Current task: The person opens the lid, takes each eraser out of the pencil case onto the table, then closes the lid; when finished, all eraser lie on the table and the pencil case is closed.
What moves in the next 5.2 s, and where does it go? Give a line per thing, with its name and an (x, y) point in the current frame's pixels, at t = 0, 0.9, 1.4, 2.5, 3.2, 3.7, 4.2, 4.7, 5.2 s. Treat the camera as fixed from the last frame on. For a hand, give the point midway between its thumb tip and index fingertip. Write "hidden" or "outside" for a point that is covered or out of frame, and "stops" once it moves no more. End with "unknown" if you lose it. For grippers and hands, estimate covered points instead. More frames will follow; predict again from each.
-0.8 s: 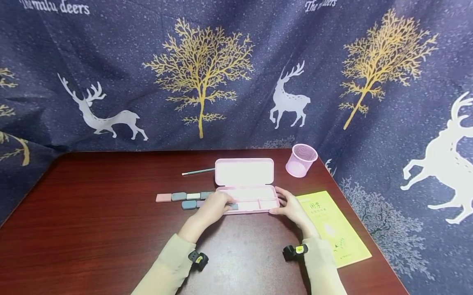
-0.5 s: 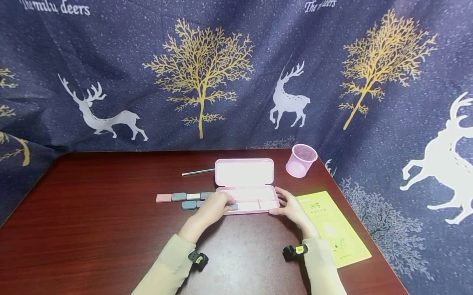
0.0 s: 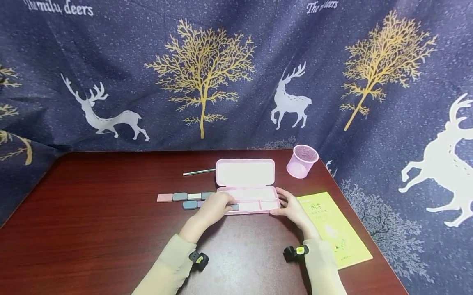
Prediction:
grey eraser: (233, 207) (232, 207) (225, 203) (186, 201) (174, 203) stops
left hand: (233, 207) (233, 206) (225, 202) (186, 199) (173, 201) (174, 205) stops

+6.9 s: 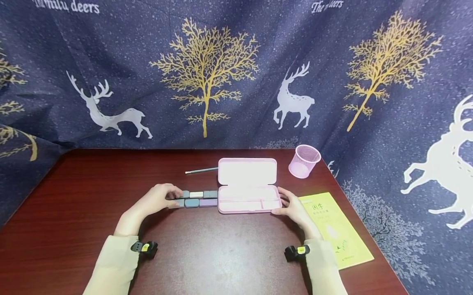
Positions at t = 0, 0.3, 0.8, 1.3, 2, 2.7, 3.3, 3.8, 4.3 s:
pink pencil case: (248, 188) (248, 188) (248, 188) (248, 188) (248, 187) (249, 189) (250, 197) stops
left hand: (179, 200) (184, 193) (199, 176) (214, 168) (219, 167) (223, 170) (224, 178) (225, 187) (224, 191)

